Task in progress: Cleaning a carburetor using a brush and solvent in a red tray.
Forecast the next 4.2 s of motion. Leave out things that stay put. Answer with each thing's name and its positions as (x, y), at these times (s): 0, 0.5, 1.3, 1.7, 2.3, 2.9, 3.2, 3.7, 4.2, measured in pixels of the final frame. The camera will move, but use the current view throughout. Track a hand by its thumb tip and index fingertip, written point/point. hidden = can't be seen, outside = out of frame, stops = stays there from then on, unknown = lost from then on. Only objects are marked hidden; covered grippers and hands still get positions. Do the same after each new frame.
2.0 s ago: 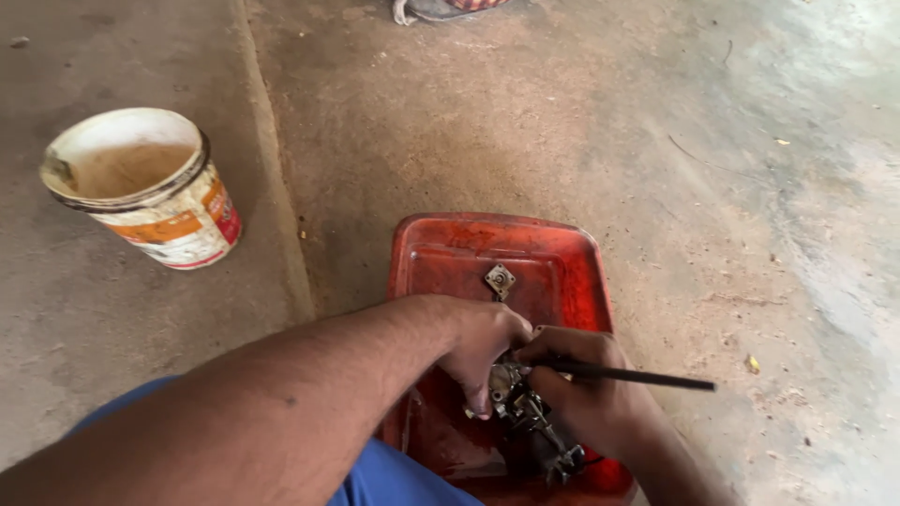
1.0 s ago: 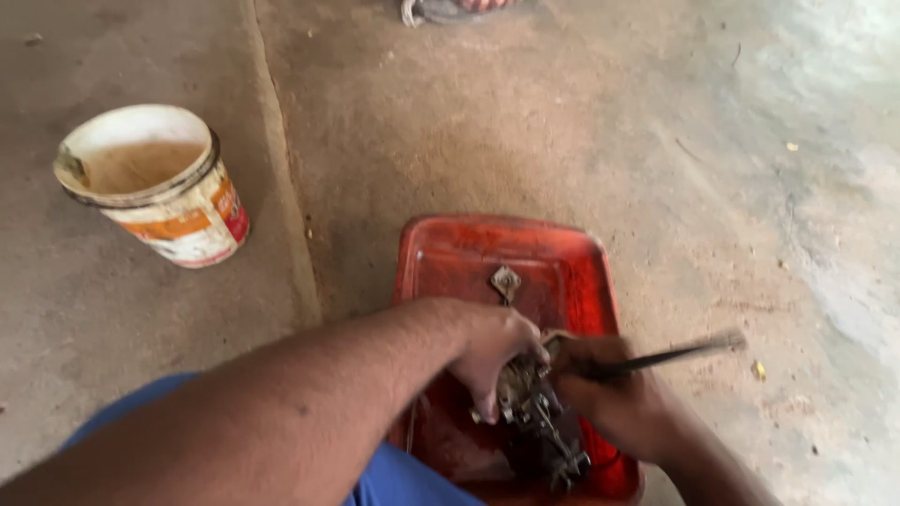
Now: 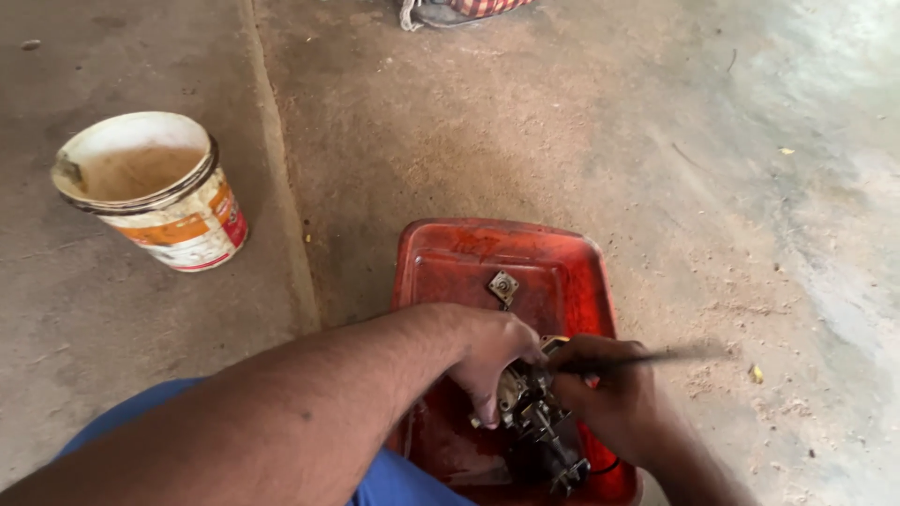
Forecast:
metal carburetor: (532, 402) (529, 404) (532, 402) (533, 399) (531, 403) (537, 396) (521, 374) (519, 377) (513, 381)
black-handled brush: (629, 360) (631, 368) (634, 361) (643, 355) (619, 349) (629, 359) (609, 408) (641, 397) (615, 374)
left hand: (480, 427)/(536, 368) (478, 429)/(538, 371) (480, 429)/(533, 367) (478, 432)/(530, 373) (477, 431)/(536, 369) (477, 425)/(540, 374) (465, 404)/(528, 352) stops
right hand: (560, 384)/(553, 370) (552, 393)/(551, 390) (567, 385)/(562, 388) (559, 372)/(553, 372) (562, 390)/(554, 381) (594, 401)/(604, 397) (582, 441)/(588, 441) (594, 428)/(601, 432) (547, 392)/(536, 381)

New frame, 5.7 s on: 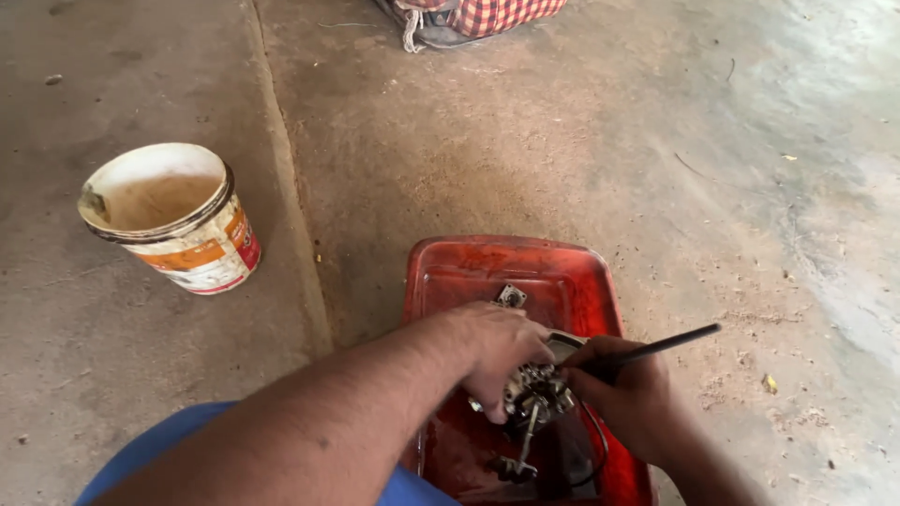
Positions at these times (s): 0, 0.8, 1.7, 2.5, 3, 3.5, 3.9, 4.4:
metal carburetor: (537, 388) (538, 394) (535, 391) (522, 387) (521, 389) (521, 383) (517, 388) (515, 391)
black-handled brush: (636, 353) (630, 357) (645, 365) (632, 376) (639, 393) (615, 386) (608, 403) (617, 392)
left hand: (491, 423)/(548, 359) (500, 438)/(547, 376) (495, 432)/(541, 367) (487, 429)/(552, 325) (486, 431)/(552, 326) (485, 420)/(553, 322) (485, 429)/(549, 329) (484, 429)/(549, 336)
right hand: (571, 379)/(570, 373) (574, 388)/(577, 390) (564, 401)/(558, 395) (555, 385)/(557, 381) (550, 387)/(551, 381) (548, 396)/(546, 387) (548, 405)/(547, 394) (551, 401)/(553, 391)

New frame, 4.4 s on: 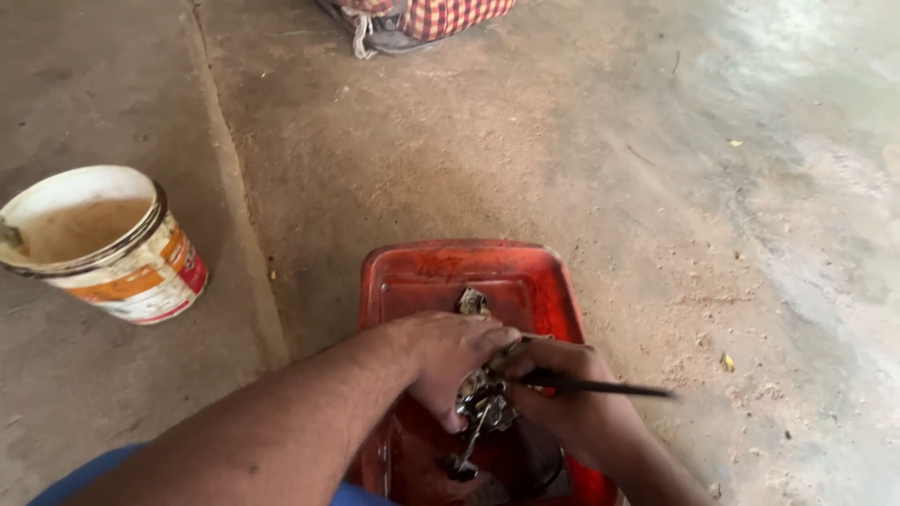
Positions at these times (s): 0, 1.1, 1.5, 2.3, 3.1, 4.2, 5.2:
metal carburetor: (484, 392) (490, 390) (491, 395) (487, 391) (485, 388) (502, 388) (516, 357)
black-handled brush: (584, 385) (584, 375) (597, 377) (588, 391) (579, 399) (612, 375) (613, 366)
left hand: (455, 433)/(516, 333) (460, 430)/(509, 357) (461, 432)/(508, 366) (460, 432)/(526, 347) (460, 432)/(499, 374) (467, 430)/(517, 360) (490, 367)/(505, 324)
right hand: (520, 400)/(521, 389) (515, 400)/(510, 396) (514, 383)/(517, 374) (499, 412)/(501, 404) (504, 417)/(511, 403) (535, 389)/(532, 379) (573, 388)/(578, 387)

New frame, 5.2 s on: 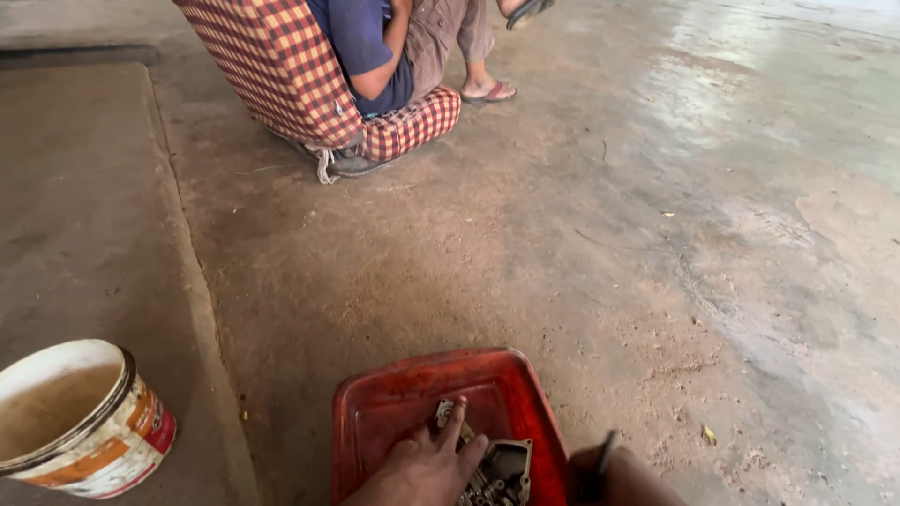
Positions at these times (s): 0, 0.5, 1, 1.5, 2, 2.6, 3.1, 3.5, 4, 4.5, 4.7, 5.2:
metal carburetor: (496, 475) (496, 491) outside outside outside outside outside outside outside stops
black-handled brush: (602, 464) (585, 481) outside outside (573, 493) (583, 468) (567, 483) (568, 498) (578, 464) (573, 462) (580, 468) (574, 457)
left hand: (470, 491)/(483, 437) outside/(466, 411) outside/(503, 422) outside/(501, 431) outside/(492, 427) outside/(490, 426) outside/(492, 427) outside/(485, 423) outside/(481, 423) stops

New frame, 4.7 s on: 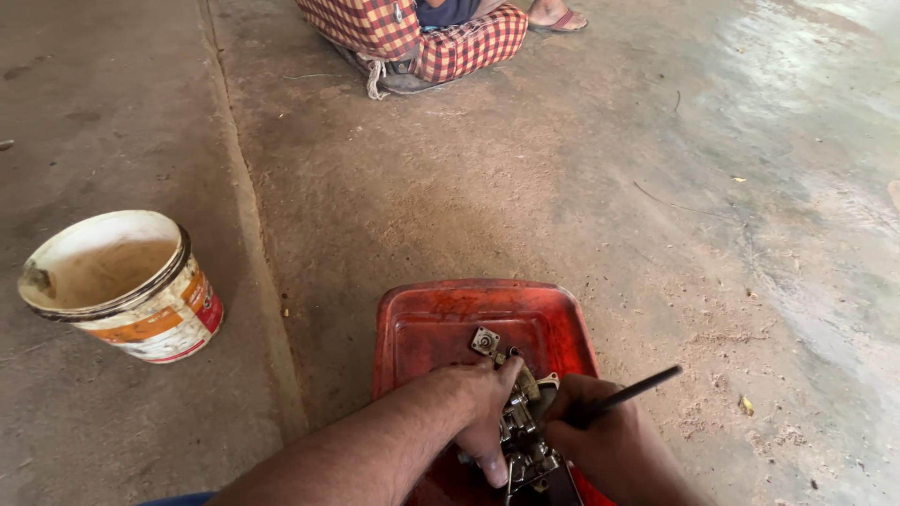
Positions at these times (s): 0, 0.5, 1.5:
black-handled brush: (610, 401) (605, 390) (641, 397)
left hand: (494, 486)/(509, 349) (499, 488)/(508, 351) (513, 491)/(498, 358)

